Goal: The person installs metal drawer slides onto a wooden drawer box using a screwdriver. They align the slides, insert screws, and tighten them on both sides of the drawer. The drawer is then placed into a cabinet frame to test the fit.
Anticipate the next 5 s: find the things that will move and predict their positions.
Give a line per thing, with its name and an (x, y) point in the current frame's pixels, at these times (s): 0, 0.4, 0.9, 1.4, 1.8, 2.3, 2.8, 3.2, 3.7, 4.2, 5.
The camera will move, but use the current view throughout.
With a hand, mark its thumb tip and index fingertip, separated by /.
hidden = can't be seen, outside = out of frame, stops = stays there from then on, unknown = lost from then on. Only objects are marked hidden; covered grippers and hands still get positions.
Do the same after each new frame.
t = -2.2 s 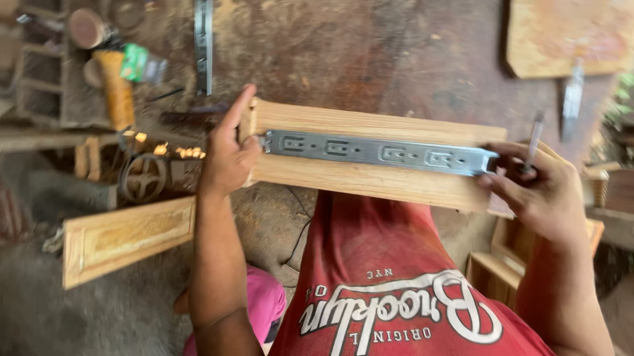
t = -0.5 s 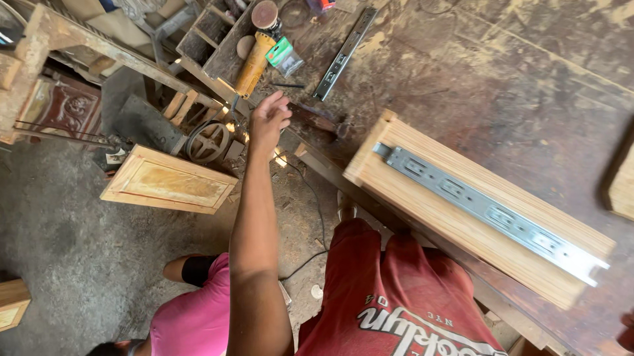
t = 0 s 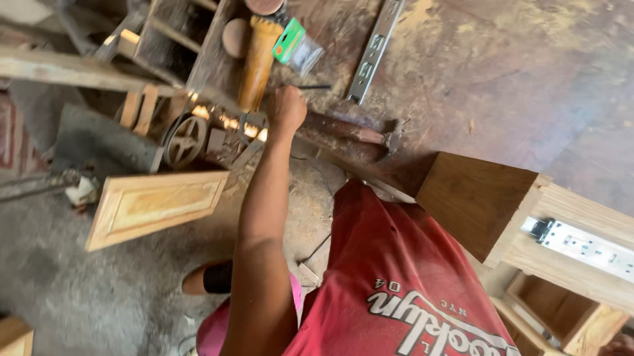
wooden drawer box: (555, 237) (555, 237) (621, 240) outside outside outside outside (620, 276) outside outside outside
metal telescopic drawer slide: (599, 252) (599, 252) outside outside outside stops
left hand: (305, 95)/(299, 96) (328, 92)/(329, 92) (538, 229)/(548, 231) (531, 235)/(551, 226) (556, 246)/(570, 248) (556, 242)/(567, 250) (545, 235)/(554, 239) (556, 220)/(568, 217) (537, 215)/(546, 209) (537, 216)/(549, 204) (537, 215)/(556, 198)

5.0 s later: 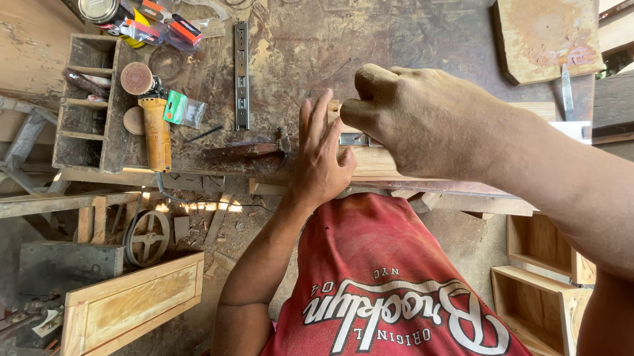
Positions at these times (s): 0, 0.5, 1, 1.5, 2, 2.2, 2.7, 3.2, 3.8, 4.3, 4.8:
wooden drawer box: (441, 146) (432, 164) (432, 160) (435, 164) (434, 163) (431, 154) (433, 149) stops
screwdriver: hidden hidden (346, 131) (351, 135) (347, 135) (350, 131) (350, 125) (342, 127) (347, 125) (347, 126) (357, 121)
left hand: (346, 147)/(344, 127) (357, 130)/(361, 122) (331, 127)/(339, 107) (340, 134)/(345, 105) (340, 132)/(349, 111) (340, 132)/(349, 112) (341, 132)/(347, 124) (340, 132)/(348, 128) stops
right hand: (377, 150)/(361, 118) (343, 136)/(332, 85) (345, 124)/(315, 67) (362, 128)/(323, 81) (342, 124)/(305, 73) (351, 115)/(331, 66) (350, 119)/(351, 77) (346, 119)/(345, 83) (351, 123)/(366, 100) (350, 127)/(355, 94) (368, 123)/(387, 102)

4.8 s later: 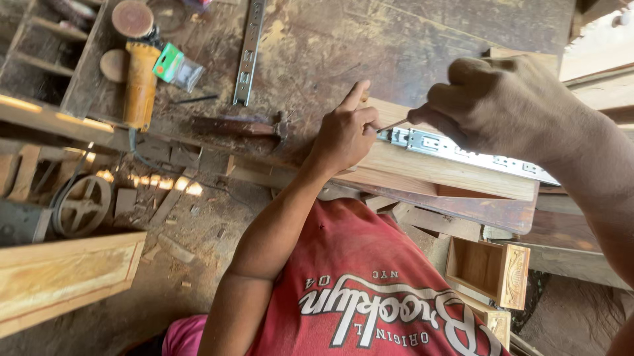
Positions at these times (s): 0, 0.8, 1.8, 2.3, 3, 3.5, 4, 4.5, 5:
wooden drawer box: (442, 161) (445, 159) (445, 170) (440, 164) (428, 167) (426, 163) (441, 169) (432, 163) (441, 147)
screwdriver: (407, 120) (407, 119) (404, 129) (399, 117) (400, 124) (384, 128) (395, 125) (391, 126) (481, 84)
left hand: (365, 129)/(370, 129) (366, 130)/(371, 128) (357, 117)/(363, 110) (360, 131)/(368, 127) (358, 131)/(363, 129) (360, 122)/(364, 122) (355, 123)/(364, 125) stops
right hand: (421, 124)/(441, 108) (418, 126)/(425, 111) (411, 124)/(430, 117) (423, 123)/(411, 113) (417, 114)/(428, 109) (404, 123)/(402, 123) (422, 119)/(428, 113) (413, 118)/(430, 112) (478, 87)/(490, 73)

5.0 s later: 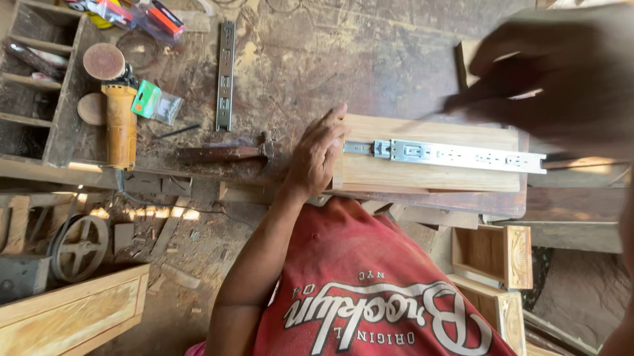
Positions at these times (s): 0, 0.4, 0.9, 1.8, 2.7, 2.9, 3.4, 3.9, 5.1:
wooden drawer box: (428, 155) (430, 160) (435, 163) (416, 157) (439, 162) (443, 164) (423, 160) (424, 156) (427, 162)
metal telescopic drawer slide: (464, 156) (464, 161) (434, 162) (420, 156) (435, 163) (435, 165) (418, 164) (417, 158) (414, 167)
screwdriver: (454, 104) (453, 161) (403, 159) (487, 159) (515, 166) (521, 168) (517, 166) (513, 163) (418, 165)
left hand: (337, 141)/(348, 135) (331, 142)/(338, 113) (328, 145)/(336, 113) (349, 167)/(350, 133) (353, 174)/(354, 138) (355, 177)/(353, 146) (346, 173)/(347, 143) (344, 168)/(344, 138) (313, 156)/(315, 123)
right hand: (450, 107)/(462, 92) (451, 171)/(443, 149) (404, 171)/(398, 146) (486, 171)/(479, 143) (506, 176)/(507, 148) (495, 189)/(492, 163) (503, 181)/(506, 151) (498, 174)/(504, 145) (433, 188)/(423, 158)

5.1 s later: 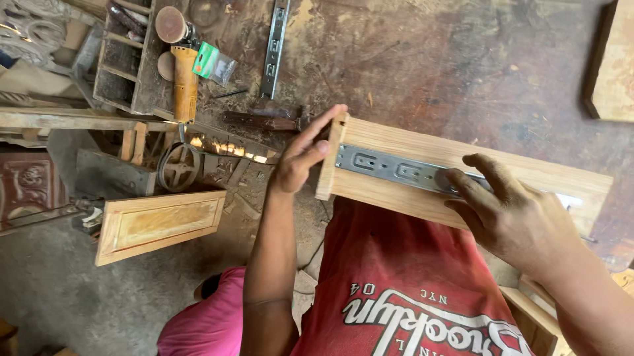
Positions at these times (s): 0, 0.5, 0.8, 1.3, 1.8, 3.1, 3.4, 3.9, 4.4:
wooden drawer box: (461, 183) (412, 179) (414, 180) (434, 191) (461, 200) (450, 189) stops
metal telescopic drawer slide: (448, 180) (423, 183) (423, 182) (515, 205) (589, 221) (608, 220) (611, 224) (610, 222) (533, 211)
screwdriver: (451, 182) (418, 182) (416, 181) (523, 208) (606, 226) (624, 225) (632, 232) (630, 229) (534, 209)
left hand: (327, 145)/(338, 108) (327, 159)/(340, 117) (327, 146)/(345, 115) (335, 146)/(344, 111) (429, 194)/(431, 190) (432, 192)/(437, 186) (429, 193)/(434, 185) (455, 194)/(451, 193) (401, 177)/(403, 174)
right hand: (460, 213)/(459, 175) (419, 195)/(419, 174) (407, 200)/(411, 162) (514, 225)/(517, 197) (597, 245)/(612, 213) (606, 249)/(616, 220) (619, 249)/(628, 217) (610, 250)/(630, 214) (525, 226)/(526, 193)

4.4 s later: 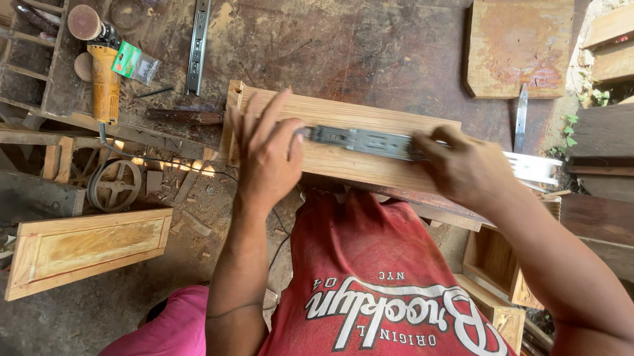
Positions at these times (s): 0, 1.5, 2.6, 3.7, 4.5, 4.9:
wooden drawer box: (345, 138) (345, 133) (358, 114) stops
metal telescopic drawer slide: (421, 150) (521, 156) (505, 198) hidden hidden hidden
screwdriver: (421, 148) (526, 157) hidden hidden hidden hidden
wooden-handled claw hammer: (190, 116) (190, 116) (190, 116) (190, 116) (188, 113) (156, 97)
left hand: (303, 135)/(304, 131) (360, 140)/(357, 140) (239, 245)/(240, 240) (128, 260)/(130, 254) (127, 229)/(141, 221) (118, 226)/(136, 214)
right hand: (417, 165)/(413, 136) (528, 176)/(534, 149) (483, 185)/(507, 172) (238, 194)/(238, 180) (244, 118)/(240, 110) (199, 72)/(201, 43)

